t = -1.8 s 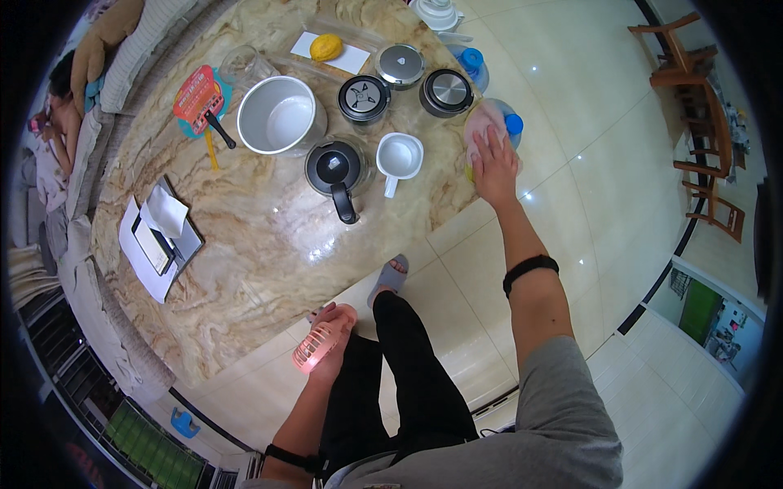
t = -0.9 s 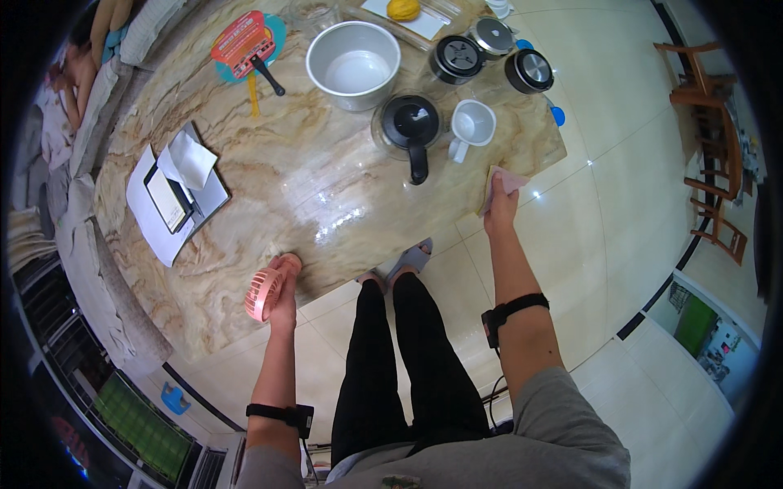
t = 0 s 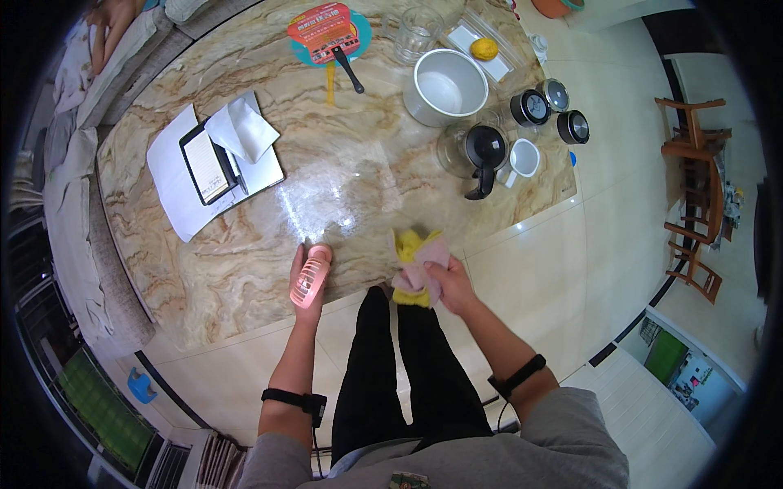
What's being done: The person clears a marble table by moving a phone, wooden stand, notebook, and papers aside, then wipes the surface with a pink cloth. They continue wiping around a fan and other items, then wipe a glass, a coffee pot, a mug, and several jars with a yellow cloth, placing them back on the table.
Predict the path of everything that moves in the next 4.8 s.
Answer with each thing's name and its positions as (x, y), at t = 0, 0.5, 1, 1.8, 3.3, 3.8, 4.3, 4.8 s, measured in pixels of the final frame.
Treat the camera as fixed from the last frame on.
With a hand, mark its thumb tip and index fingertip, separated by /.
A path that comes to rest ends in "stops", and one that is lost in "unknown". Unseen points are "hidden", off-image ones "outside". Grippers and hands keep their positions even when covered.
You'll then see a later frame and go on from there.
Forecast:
pink and yellow cloth: (418, 265) (413, 236) (489, 260) (512, 206) (471, 175) (489, 218) (480, 188) (479, 209)
glass coffee pot with black lid: (475, 149) (475, 149) (475, 149) (464, 172) (458, 179) (441, 194) (461, 218) (496, 259)
left hand: (326, 267)/(300, 247) (328, 303)/(325, 297) (443, 240)/(430, 222) (458, 217)/(437, 202) (459, 222)/(436, 194) (438, 237)/(415, 220) (436, 270)/(416, 240) (447, 309)/(436, 270)
right hand: (424, 265)/(421, 251) (422, 264)/(407, 247) (492, 266)/(487, 244) (516, 217)/(510, 193) (477, 186)/(470, 174) (492, 222)/(489, 199) (457, 181)/(440, 180) (470, 201)/(446, 205)

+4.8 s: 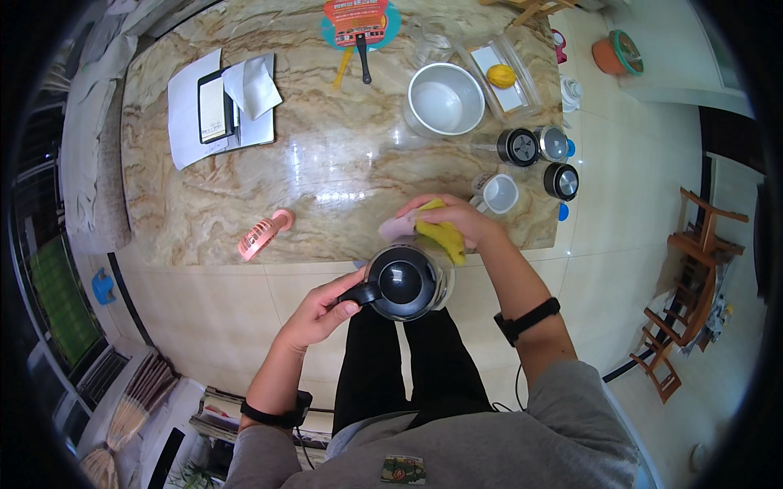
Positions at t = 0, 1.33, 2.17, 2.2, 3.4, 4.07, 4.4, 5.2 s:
pink and yellow cloth: (431, 227) (446, 214) (427, 253) (430, 250) (450, 253) (466, 259) (498, 248) (455, 228)
glass coffee pot with black lid: (406, 279) (392, 228) (424, 295) (424, 294) (328, 156) stops
white mug: (498, 193) (498, 193) (498, 193) (498, 193) (498, 193) (498, 193) (499, 195) (443, 207)
left hand: (359, 306)/(366, 268) (379, 281)/(360, 242) (407, 324)/(421, 291) (407, 323)/(420, 289) (327, 192)/(305, 174) (321, 194)/(294, 181) (374, 222)/(355, 199) (423, 225)/(417, 223)
right hand: (423, 217)/(402, 213) (453, 195)/(447, 187) (407, 251)/(402, 249) (411, 244)/(406, 243) (458, 243)/(451, 237) (473, 246)/(471, 240) (489, 224)/(519, 201) (434, 226)/(453, 187)

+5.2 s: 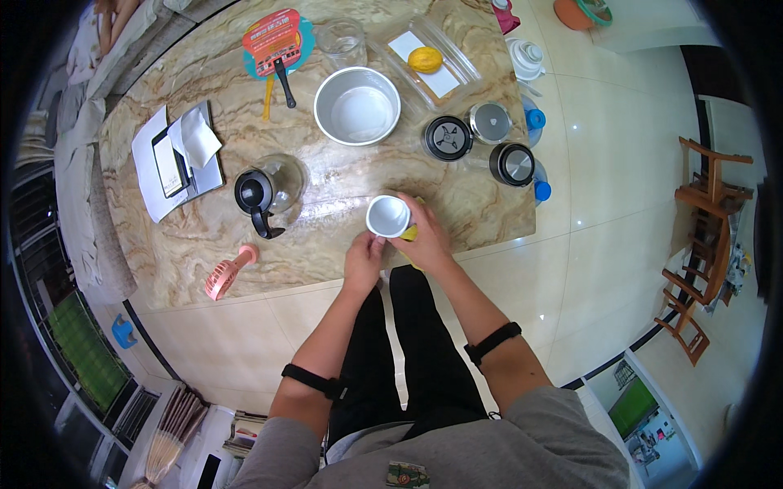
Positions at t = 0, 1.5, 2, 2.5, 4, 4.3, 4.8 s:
pink and yellow cloth: (411, 235) (482, 204) (401, 218) (515, 187) stops
white mug: (388, 218) (309, 209) stops
glass jar with black-rimmed steel lid: (511, 164) (511, 164) (511, 164) (511, 164) (511, 167) (500, 181) (364, 223)
left hand: (381, 236)/(377, 235) (319, 257)/(316, 249) (344, 264)/(341, 253) (427, 253)/(424, 247) (481, 213)/(465, 169) (475, 228)/(460, 183) (383, 258)/(353, 227)
right hand: (389, 237)/(401, 193) (459, 231)/(465, 202) (406, 252)/(398, 223) (508, 213)/(501, 185) (481, 194)/(500, 150) (475, 202)/(491, 164) (377, 232)/(374, 194)

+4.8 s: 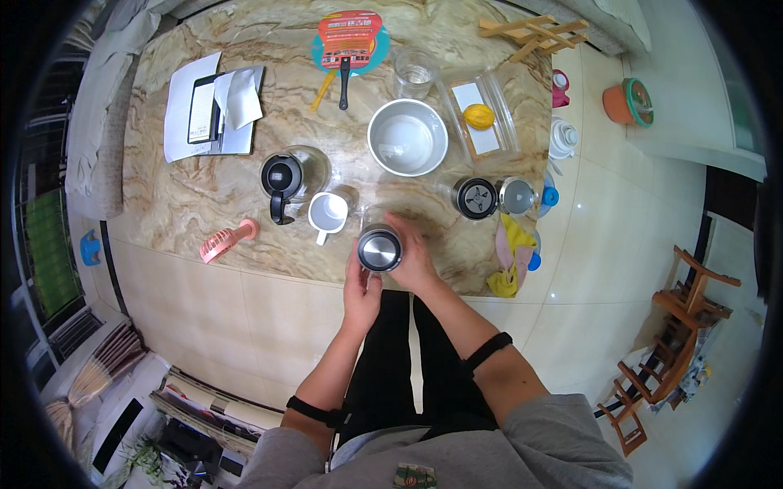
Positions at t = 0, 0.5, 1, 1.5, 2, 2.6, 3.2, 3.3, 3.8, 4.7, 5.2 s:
pink and yellow cloth: (511, 256) (511, 256) (511, 256) (500, 252) (517, 210) (527, 202) stops
glass jar with black-rimmed steel lid: (379, 246) (353, 248) stops
glass jar with silver lid: (515, 197) (515, 197) (515, 197) (515, 197) (515, 197) (515, 196) (461, 265) (438, 272) (394, 259) stops
left hand: (376, 277)/(359, 241) (359, 275)/(342, 244) (351, 274)/(339, 251) (422, 284)/(417, 259) (453, 278)/(449, 254) (477, 254)/(466, 217) (424, 283)/(412, 252) (408, 285)/(397, 257) (389, 275)/(378, 250) (387, 269)/(378, 255) (389, 282)/(370, 261)
right hand: (379, 253)/(389, 218) (360, 256)/(366, 218) (371, 261)/(375, 222) (489, 256)/(509, 226) (506, 208)/(514, 181) (479, 216)/(495, 175) (444, 281)/(456, 242) (427, 285)/(435, 246) (393, 274)/(398, 231) (465, 241)/(489, 207) (453, 211)/(475, 168)

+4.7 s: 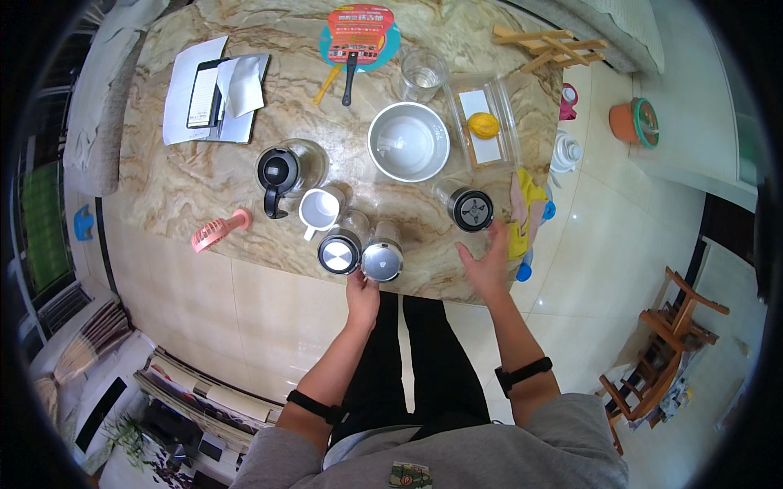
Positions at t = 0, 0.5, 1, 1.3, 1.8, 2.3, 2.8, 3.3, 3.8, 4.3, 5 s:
pink and yellow cloth: (525, 215) (525, 215) (525, 215) (525, 215) (525, 215) (525, 215) (525, 215) (525, 215) (525, 215) (525, 215) (491, 209)
glass jar with patterned black lid: (469, 208) (461, 205) (418, 212) (376, 209) (329, 179) stops
clear plastic tray with a yellow fruit: (483, 126) (483, 126) (483, 126) (483, 126) (483, 126) (483, 126) (483, 126) (480, 123) (478, 206) (432, 239) (422, 248)
left hand: (377, 270)/(369, 254) (378, 283)/(361, 260) (369, 288)/(348, 267) (363, 292)/(343, 271) (356, 292)/(336, 273) (359, 291)/(341, 271) (370, 288)/(359, 269) (384, 287)/(380, 273) (390, 283)/(388, 272) (399, 283)/(388, 265) (412, 279)/(407, 275)
right hand: (457, 249)/(485, 217) (449, 219)/(475, 178) (417, 231)/(428, 183) (385, 228)/(380, 177) (340, 201)/(332, 152) (339, 206)/(327, 150) (493, 163)/(502, 142) (505, 148)/(505, 146) (500, 236)/(499, 227) (454, 269)/(458, 255) (490, 238)/(479, 217)

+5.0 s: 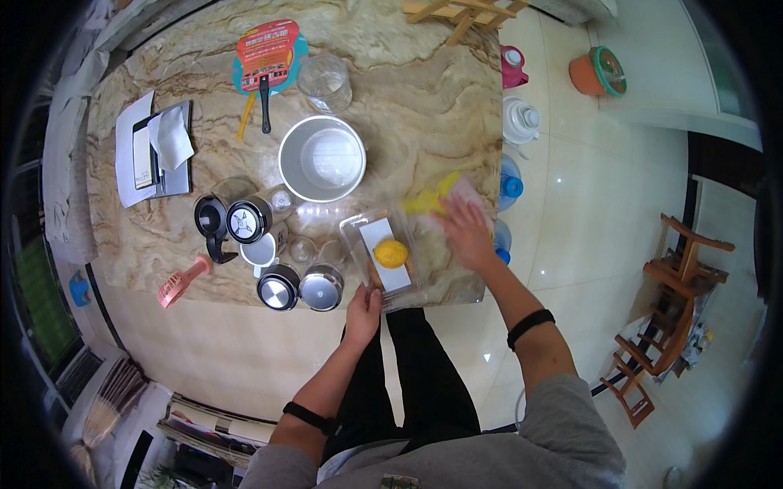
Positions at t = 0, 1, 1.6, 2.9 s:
pink and yellow cloth: (445, 202) (426, 121) (469, 118) (449, 297)
clear plastic tray with a yellow fruit: (383, 257) (383, 269) (375, 268) (375, 240)
left hand: (377, 292)/(373, 287) (376, 299)/(374, 304) (372, 298)/(374, 300) (341, 323)/(338, 307)
right hand: (454, 232)/(436, 212) (439, 158)/(417, 141) (469, 136)/(454, 117) (445, 283)/(472, 279)

